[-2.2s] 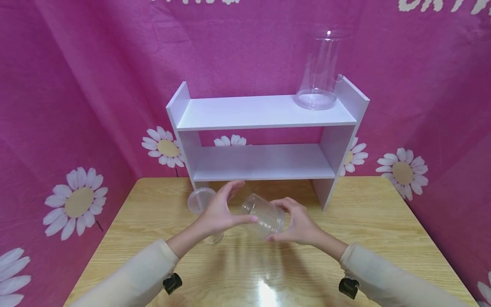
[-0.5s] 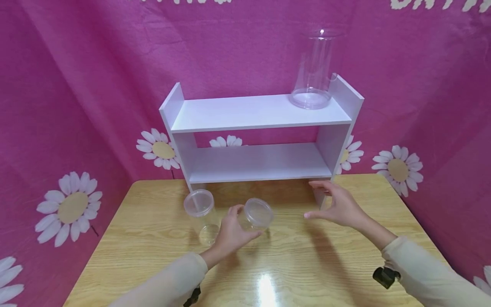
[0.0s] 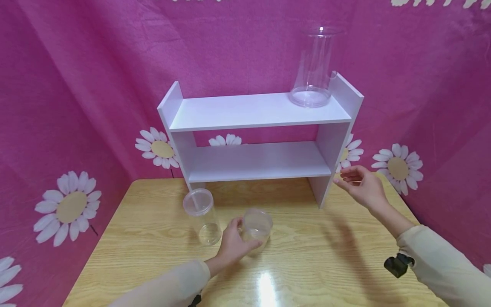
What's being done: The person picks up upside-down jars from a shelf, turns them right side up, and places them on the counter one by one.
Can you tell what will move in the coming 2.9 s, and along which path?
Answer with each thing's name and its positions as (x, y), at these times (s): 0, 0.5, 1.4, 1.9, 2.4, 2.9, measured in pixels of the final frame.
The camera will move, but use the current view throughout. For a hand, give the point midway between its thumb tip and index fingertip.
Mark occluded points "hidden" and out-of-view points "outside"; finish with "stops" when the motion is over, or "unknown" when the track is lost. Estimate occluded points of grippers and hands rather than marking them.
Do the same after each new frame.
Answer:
left hand: (256, 227) (255, 230) (256, 216) (269, 187) (268, 144) unknown
right hand: (337, 176) (340, 161) (337, 153) stops

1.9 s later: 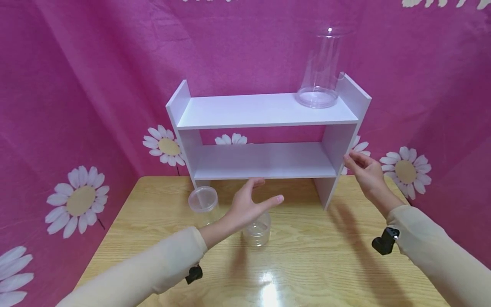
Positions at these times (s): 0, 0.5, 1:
left hand: (274, 186) (274, 144) unknown

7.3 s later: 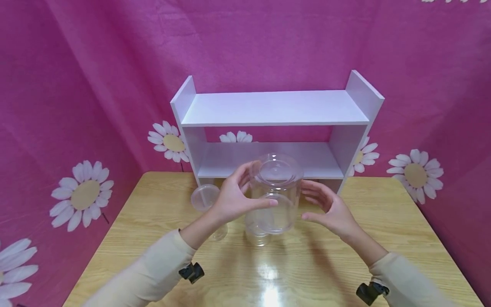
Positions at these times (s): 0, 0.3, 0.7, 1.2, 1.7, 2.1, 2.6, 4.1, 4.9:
large clear plastic jar: (275, 194) (279, 195) (282, 199) (278, 196) (279, 201) (282, 206) (277, 192) (292, 204) (314, 218)
left hand: (268, 179) (270, 180) (271, 183) (261, 174) (275, 186) (272, 204) (266, 193) (250, 181) (190, 144)
right hand: (303, 197) (293, 205) (289, 209) (293, 206) (295, 202) (293, 205) (297, 195) (305, 190) (327, 201)

